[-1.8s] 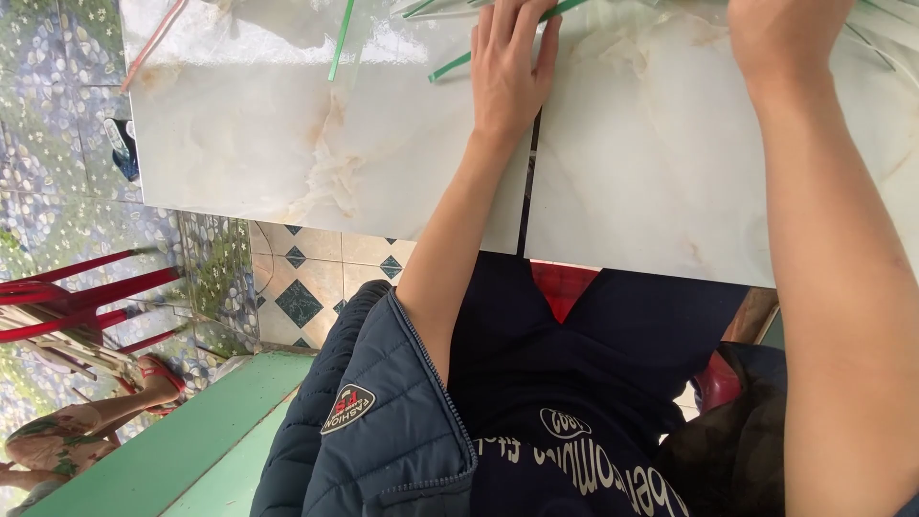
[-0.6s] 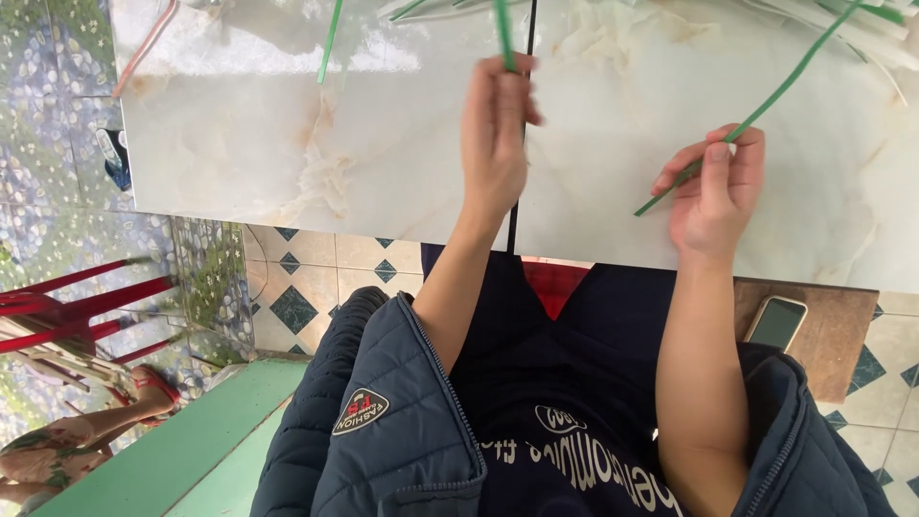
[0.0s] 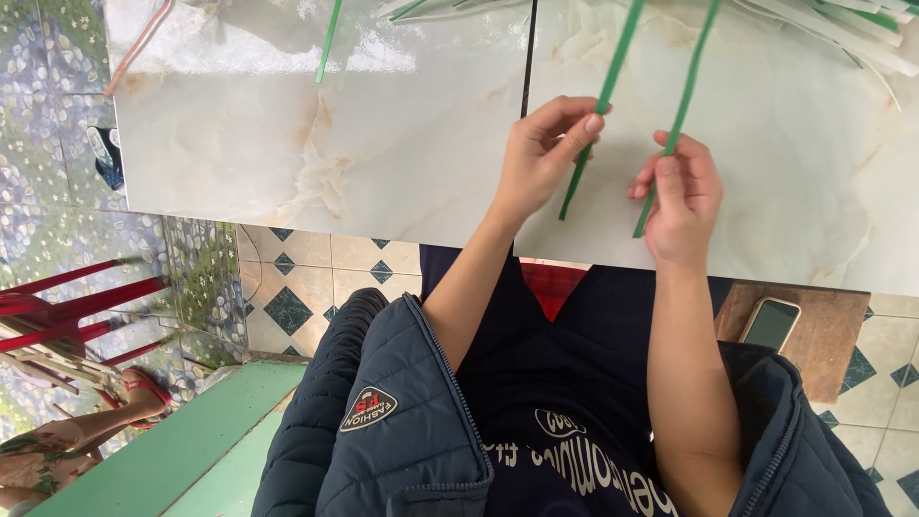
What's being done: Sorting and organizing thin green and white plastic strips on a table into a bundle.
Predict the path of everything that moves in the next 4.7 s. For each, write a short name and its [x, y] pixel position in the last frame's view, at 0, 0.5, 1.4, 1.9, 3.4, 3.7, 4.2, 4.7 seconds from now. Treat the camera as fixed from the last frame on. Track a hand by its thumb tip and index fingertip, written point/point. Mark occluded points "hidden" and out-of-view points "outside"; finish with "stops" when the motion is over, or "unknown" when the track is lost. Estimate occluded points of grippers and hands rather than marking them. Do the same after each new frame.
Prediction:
green plastic strip: [617, 65] [717, 76] [767, 141] [746, 192] [748, 203] [734, 151] [738, 155] [736, 127]
green plastic strip: [692, 72] [632, 74] [717, 78] [584, 79] [607, 83] [563, 84] [568, 79] [515, 66]
left hand: [598, 122]/[606, 118] [636, 148]/[637, 136] [560, 193]/[574, 192] [587, 170]/[593, 173] [596, 190]/[600, 185] [568, 164]/[573, 163] [563, 170]/[571, 163] [538, 168]/[546, 165]
right hand: [666, 158]/[656, 143] [633, 164]/[619, 151] [678, 166]/[643, 176] [602, 169]/[582, 136] [599, 194]/[583, 199] [581, 205]/[570, 188] [574, 203]/[564, 193] [671, 27]/[676, 11]

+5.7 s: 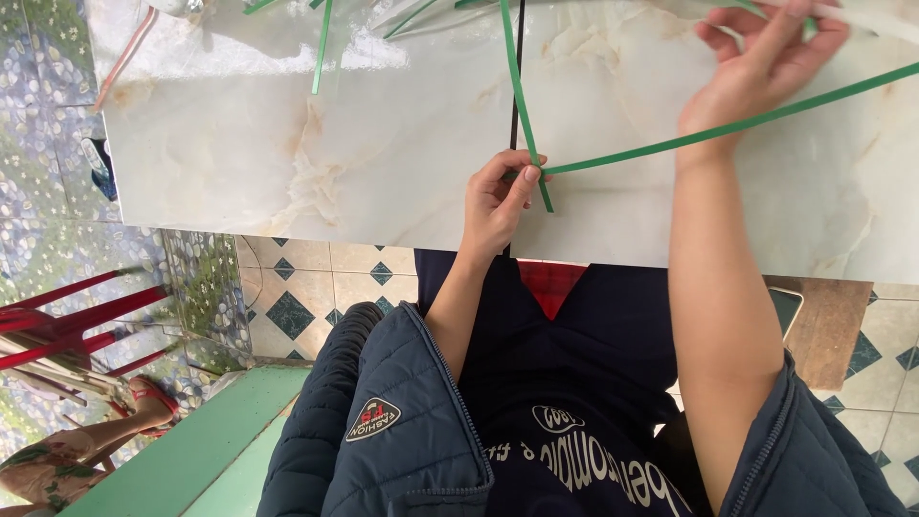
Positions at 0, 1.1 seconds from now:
white plastic strip: [862, 20] [604, 76]
right hand: [804, 2]/[794, 12] outside/[688, 6]

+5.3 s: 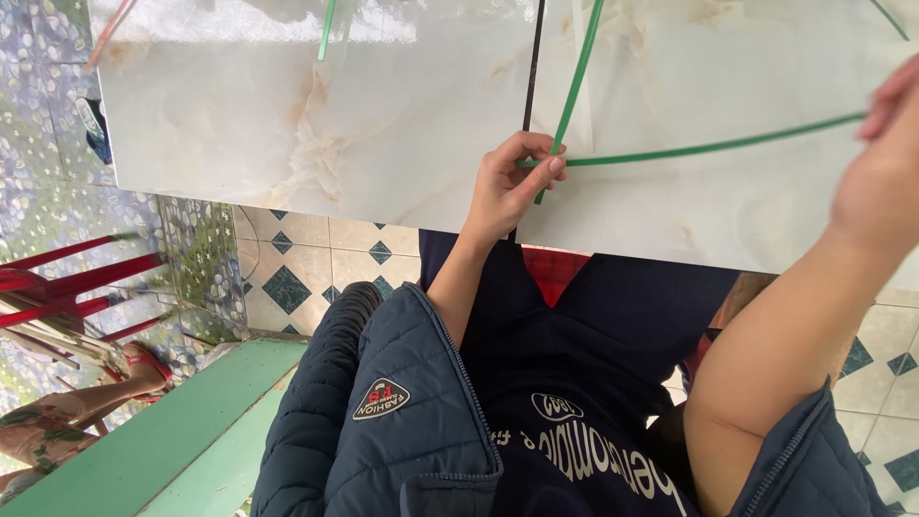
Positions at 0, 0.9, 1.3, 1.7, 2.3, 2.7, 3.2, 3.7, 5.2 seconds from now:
green plastic strip: [704, 148] [692, 59] outside [708, 0] outside outside stops
green plastic strip: [580, 69] [680, 55] outside hidden hidden hidden hidden hidden hidden
light green plastic strip: hidden [634, 51] [692, 158] [791, 105] outside outside stops
left hand: [559, 162]/[561, 155] [578, 183]/[588, 159] [563, 161]/[580, 144] [558, 147]/[576, 138] outside outside outside outside outside
right hand: outside/[875, 102] [598, 120]/[582, 132] [683, 3]/[682, 35] outside outside outside outside outside outside

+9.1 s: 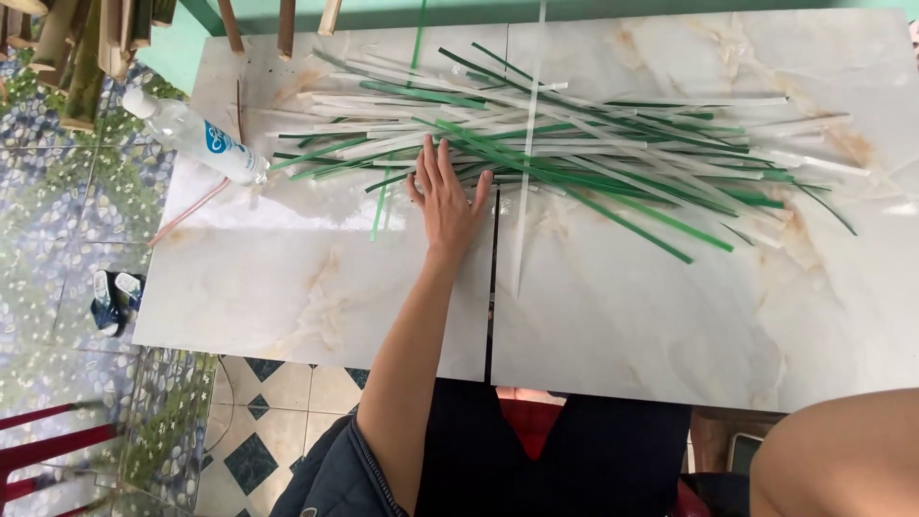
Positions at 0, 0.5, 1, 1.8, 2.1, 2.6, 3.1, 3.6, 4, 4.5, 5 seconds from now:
white plastic strip: [530, 132] [530, 132] [530, 132] [578, 149] [603, 158] [617, 166] [611, 172] [604, 181] [613, 175] [620, 168] [682, 192]
light green plastic strip: [582, 178] [582, 178] [546, 159] [588, 166] [609, 172] [626, 188] [622, 187] [620, 200] [623, 194] [621, 191] [674, 214]
pile of green and white plastic strips: [560, 139] [560, 139] [534, 130] [534, 137] [545, 143] [562, 157] [563, 156] [568, 172] [569, 172] [571, 169] [619, 176]
left hand: [490, 172]/[443, 142] [487, 175]/[444, 145] [500, 177]/[457, 143] [505, 183]/[461, 142] [507, 187]/[460, 145] [501, 190]/[465, 163] [523, 200]/[468, 145] [528, 214]/[476, 147] [512, 197]/[478, 159] [508, 189]/[467, 146] [507, 190]/[465, 147]

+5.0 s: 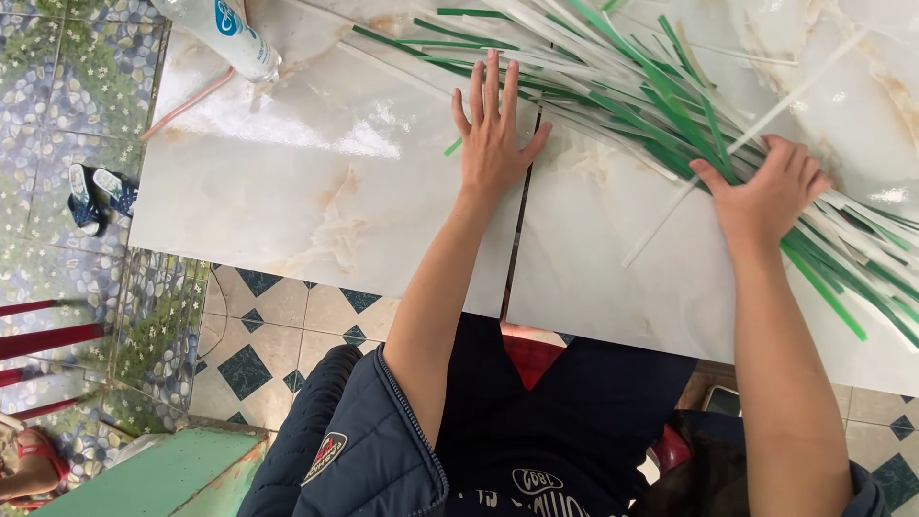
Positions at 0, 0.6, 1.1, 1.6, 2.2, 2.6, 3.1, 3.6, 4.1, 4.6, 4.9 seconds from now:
white plastic strip: [740, 144] [776, 182] [752, 162] [750, 163] [757, 160] [757, 160] [750, 164] [728, 183] [728, 183] [728, 183] [717, 180]
light green plastic strip: [722, 167] [758, 182] [739, 175] [746, 162] [764, 176] [766, 181] [758, 177] [756, 197] stops
pile of green and white plastic strips: [675, 118] [708, 130] [694, 124] [699, 124] [724, 136] [732, 139] [718, 133] [730, 152] stops
left hand: [549, 121]/[515, 64] [541, 107]/[487, 66] [552, 115]/[507, 66] [554, 118]/[516, 80] [554, 115]/[515, 71] [552, 114]/[513, 73] [551, 115]/[514, 73] [551, 117]/[519, 77] [548, 114]/[518, 77] [530, 107]/[518, 79] [504, 114]/[490, 83]
right hand: [688, 160]/[765, 143] [741, 182]/[815, 173] [720, 169]/[787, 151] [720, 162]/[795, 149] [730, 170]/[776, 149] [737, 170]/[775, 144] [732, 171]/[776, 144] [701, 199]/[738, 173] [677, 221]/[687, 217] [663, 231]/[678, 219] [677, 221]/[690, 203]

